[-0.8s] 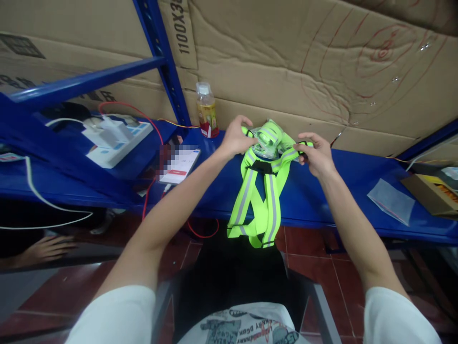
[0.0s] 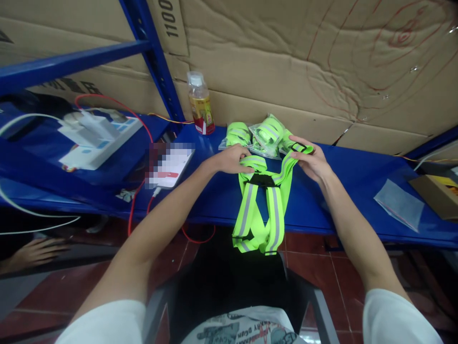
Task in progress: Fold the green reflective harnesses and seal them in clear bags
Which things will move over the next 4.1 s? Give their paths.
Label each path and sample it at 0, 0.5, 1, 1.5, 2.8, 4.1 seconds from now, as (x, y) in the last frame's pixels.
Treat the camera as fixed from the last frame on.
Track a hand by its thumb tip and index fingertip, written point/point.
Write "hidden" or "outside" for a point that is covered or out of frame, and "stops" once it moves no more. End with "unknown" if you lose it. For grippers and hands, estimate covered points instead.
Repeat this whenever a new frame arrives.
green reflective harness: (263, 198) (268, 191) (269, 181) (261, 194) (258, 197) (260, 201)
left hand: (253, 173)/(248, 163) (250, 156)/(251, 148) (244, 122)/(248, 138) (265, 169)/(264, 155) (265, 174)/(270, 170) (252, 170)/(256, 162)
right hand: (289, 156)/(290, 141) (302, 140)/(296, 134) (320, 132)/(300, 129) (283, 150)/(282, 159) (277, 167)/(281, 161) (267, 180)/(270, 169)

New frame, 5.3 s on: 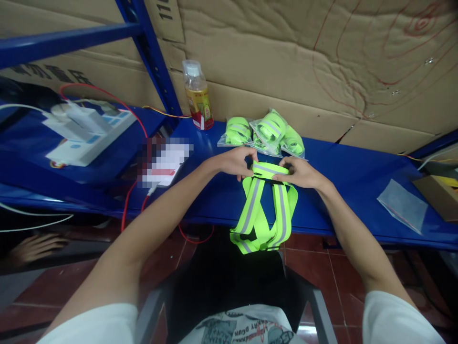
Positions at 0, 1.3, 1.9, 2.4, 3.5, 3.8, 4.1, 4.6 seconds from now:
green reflective harness: (266, 203) (266, 205) (265, 199) (267, 202) (259, 197) (259, 193) (259, 190) (255, 190)
left hand: (251, 176)/(255, 165) (259, 165)/(261, 159) (260, 160)/(260, 152) (258, 164)/(261, 162) (254, 172)/(258, 167) (254, 171)/(262, 152) (257, 173)/(262, 155) (247, 163)/(262, 161)
right hand: (271, 178)/(281, 172) (275, 168)/(277, 166) (272, 164)/(280, 163) (274, 171)/(283, 165) (272, 180)/(272, 159) (272, 179)/(275, 165) (274, 173)/(274, 164) (273, 171)/(273, 163)

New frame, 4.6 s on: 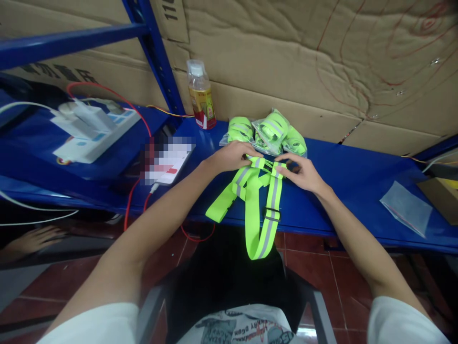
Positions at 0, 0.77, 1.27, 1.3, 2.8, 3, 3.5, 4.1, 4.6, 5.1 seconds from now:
green reflective harness: (256, 189) (261, 181) (261, 179) (261, 179) (268, 175) (268, 174) (270, 174) (266, 173) (269, 174) (266, 181)
left hand: (248, 162)/(264, 160) (255, 168)/(257, 158) (249, 166)/(252, 156) (249, 167)/(253, 155) (237, 194)/(254, 180) (228, 189)/(242, 187) (227, 190)/(229, 197) (239, 180)/(236, 162) (256, 178)/(247, 160) (256, 203)/(253, 198)
right hand: (274, 171)/(275, 163) (274, 174)/(273, 160) (266, 177)/(267, 163) (266, 177)/(267, 163) (279, 169)/(280, 163) stops

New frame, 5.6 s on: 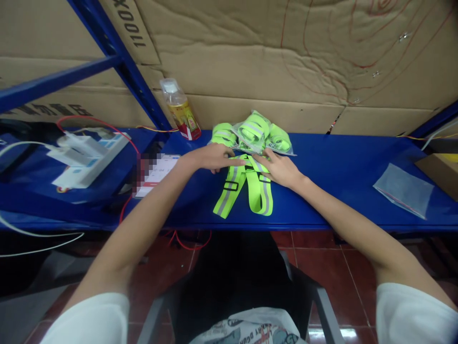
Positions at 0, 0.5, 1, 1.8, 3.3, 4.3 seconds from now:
green reflective harness: (248, 179) (251, 172) (246, 171) (245, 171) (259, 145) (249, 153)
left hand: (246, 163)/(231, 164) (246, 167)/(235, 157) (244, 171)/(238, 155) (232, 177)/(234, 161) (257, 156)/(254, 155) (262, 164)/(258, 154)
right hand: (264, 171)/(253, 155) (260, 169)/(260, 150) (256, 172)/(255, 154) (257, 175)/(257, 154) (263, 159)/(276, 142) (261, 169)/(261, 161)

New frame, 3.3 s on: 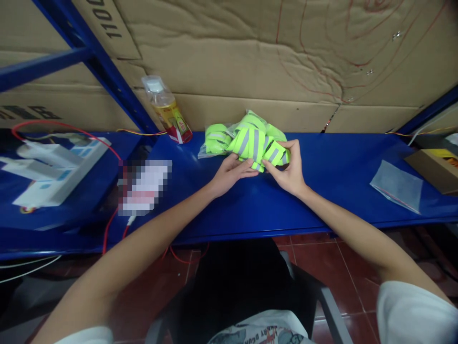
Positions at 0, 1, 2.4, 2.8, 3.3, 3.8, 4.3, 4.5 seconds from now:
green reflective harness: (258, 148) (247, 156) (238, 153) (234, 148) (233, 148) (249, 167) (252, 170) (258, 176)
clear plastic zip bag: (397, 185) (397, 185) (287, 134) (278, 151) (275, 134) (281, 136) (272, 135) (273, 131)
left hand: (257, 160)/(253, 158) (263, 169)/(256, 157) (255, 165)/(244, 153) (251, 160)/(240, 150) (251, 160)/(240, 149) (260, 184)/(254, 160) (263, 190)/(256, 159) (266, 200)/(264, 170)
right hand: (263, 162)/(275, 145) (260, 172)/(260, 164) (293, 128)/(290, 129) (287, 142)/(293, 129) (279, 155)/(276, 143) (271, 150)/(279, 150) (270, 152)/(270, 148) (266, 154)/(269, 150)

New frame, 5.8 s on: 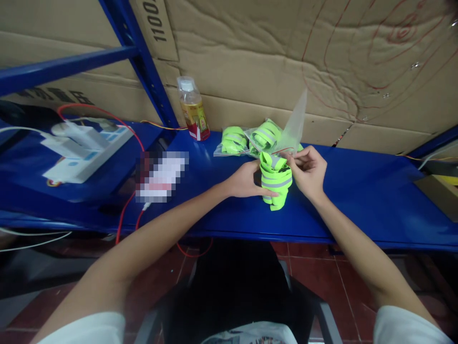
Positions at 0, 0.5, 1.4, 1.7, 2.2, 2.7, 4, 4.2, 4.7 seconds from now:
green reflective harness: (276, 179) (276, 172) (279, 170) (280, 167) (279, 167) (277, 167) (272, 167) stops
clear plastic zip bag: (293, 129) (301, 119) (315, 115) (324, 112) (335, 99) (325, 107) (321, 105) (318, 110) (327, 106)
left hand: (278, 198)/(281, 170) (277, 192)/(279, 160) (269, 182)/(278, 153) (270, 180)/(278, 151) (269, 179)/(277, 158) (269, 178)/(271, 157) (277, 173)/(270, 160) (277, 174)/(267, 160) (275, 169)/(263, 142)
right hand: (285, 157)/(293, 159) (288, 159)/(293, 143) (298, 153)/(297, 146) (308, 151)/(303, 143) (303, 162)/(299, 151) (298, 160)/(294, 152) (278, 174)/(289, 153) (281, 173)/(289, 152) (286, 163)/(288, 151)

